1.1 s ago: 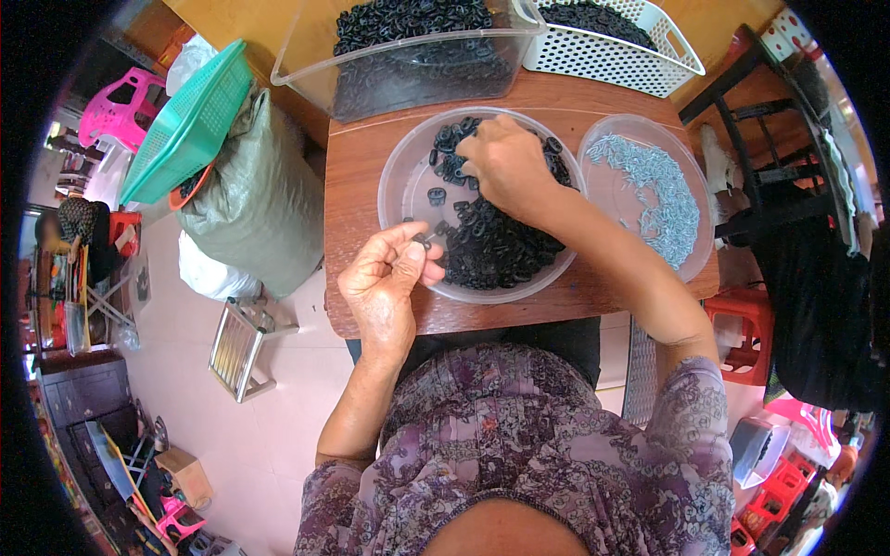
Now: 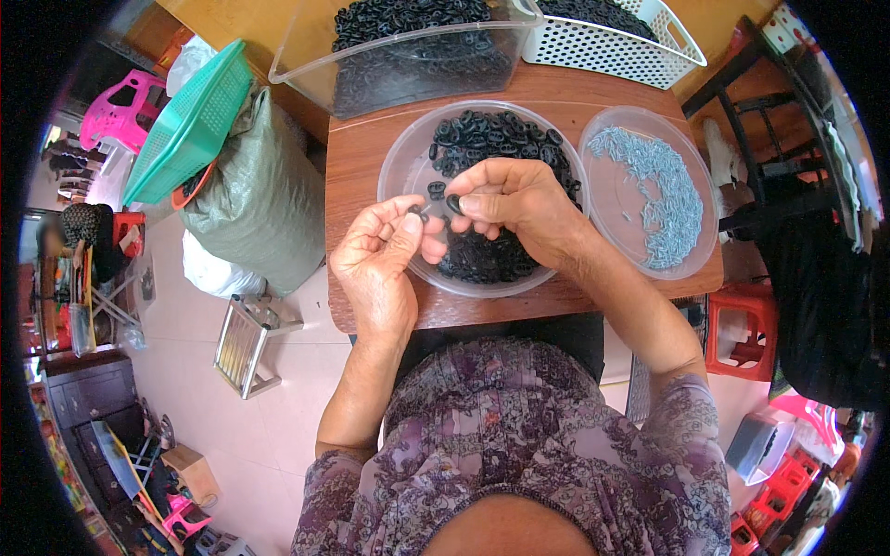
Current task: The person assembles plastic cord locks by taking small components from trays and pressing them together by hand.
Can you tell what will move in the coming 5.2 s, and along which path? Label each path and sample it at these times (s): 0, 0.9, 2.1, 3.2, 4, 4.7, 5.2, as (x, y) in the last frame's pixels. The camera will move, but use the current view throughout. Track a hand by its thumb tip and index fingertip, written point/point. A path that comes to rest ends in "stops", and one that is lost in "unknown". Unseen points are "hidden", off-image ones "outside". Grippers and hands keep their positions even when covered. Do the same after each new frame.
black cord lock housing: (455, 203) (447, 209) (454, 216) (450, 218) (452, 222) (461, 225) (463, 228)
small black cord lock plunger: (417, 213) (431, 225) (446, 231) (445, 234) (450, 230) (458, 231) (461, 236)
left hand: (414, 214)/(416, 199) (432, 225)/(435, 219) (440, 236)/(436, 220) (440, 235)/(435, 225) (449, 230)/(445, 202) (448, 230)/(451, 205) (455, 242)/(450, 211)
right hand: (463, 205)/(453, 195) (460, 206)/(454, 192) (471, 211)/(468, 207) (463, 216)/(464, 212) (470, 230)/(469, 218) (474, 246)/(477, 218) (470, 246)/(475, 215)

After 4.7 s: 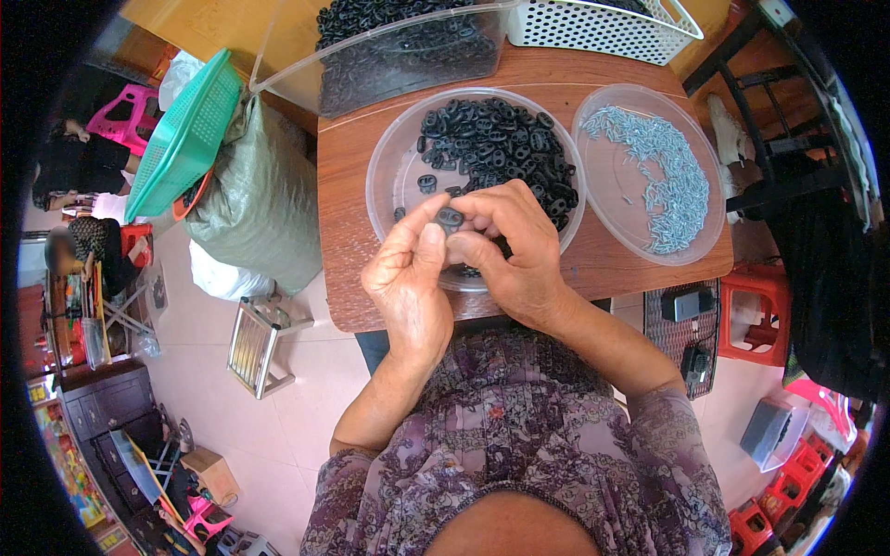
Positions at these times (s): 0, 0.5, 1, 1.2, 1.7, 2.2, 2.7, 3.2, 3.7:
black cord lock housing: (449, 218) (451, 222) (450, 225) (452, 224) (457, 231) (548, 116) hidden hidden hidden
left hand: (435, 224)/(438, 198) (442, 237)/(437, 205) (438, 237)/(435, 206) (436, 239)/(433, 210) (448, 240)/(447, 220) (418, 192)/(418, 175) (429, 195)/(429, 183) (422, 192)/(420, 187) (432, 207)/(441, 192)
right hand: (465, 239)/(464, 211) (459, 240)/(461, 208) (457, 247)/(462, 213) (454, 242)/(461, 211) (465, 242)/(470, 224) (560, 118)/(559, 103) (585, 15)/(587, 6) (480, 168)/(476, 159) (546, 173)/(542, 165)

